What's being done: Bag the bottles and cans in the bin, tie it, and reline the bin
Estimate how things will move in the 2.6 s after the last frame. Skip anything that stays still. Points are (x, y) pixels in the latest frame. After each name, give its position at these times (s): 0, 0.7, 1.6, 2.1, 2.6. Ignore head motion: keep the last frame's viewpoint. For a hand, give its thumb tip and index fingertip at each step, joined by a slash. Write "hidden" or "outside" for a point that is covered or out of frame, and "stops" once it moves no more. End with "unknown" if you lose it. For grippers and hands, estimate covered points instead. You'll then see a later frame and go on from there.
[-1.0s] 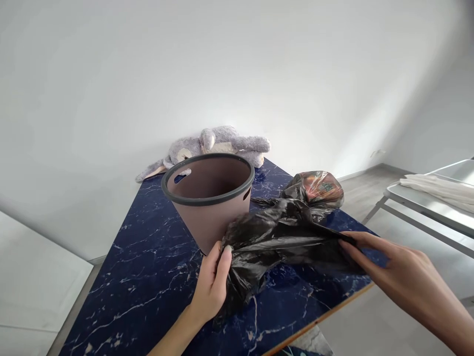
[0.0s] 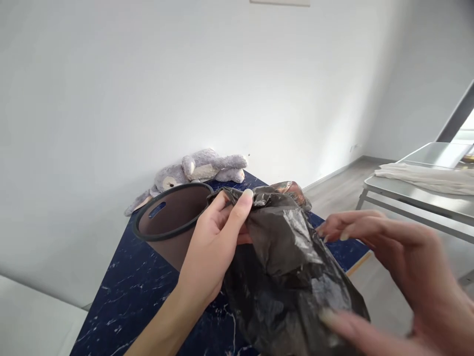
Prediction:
black plastic bin liner: (289, 272) (352, 254) (356, 253) (306, 269) (316, 284)
left hand: (250, 193)/(253, 202) (352, 220)/(279, 174) (302, 193)/(259, 171) (294, 209)/(259, 182) (340, 242)/(265, 203)
right hand: (324, 275)/(335, 232) (395, 233)/(383, 231) unknown

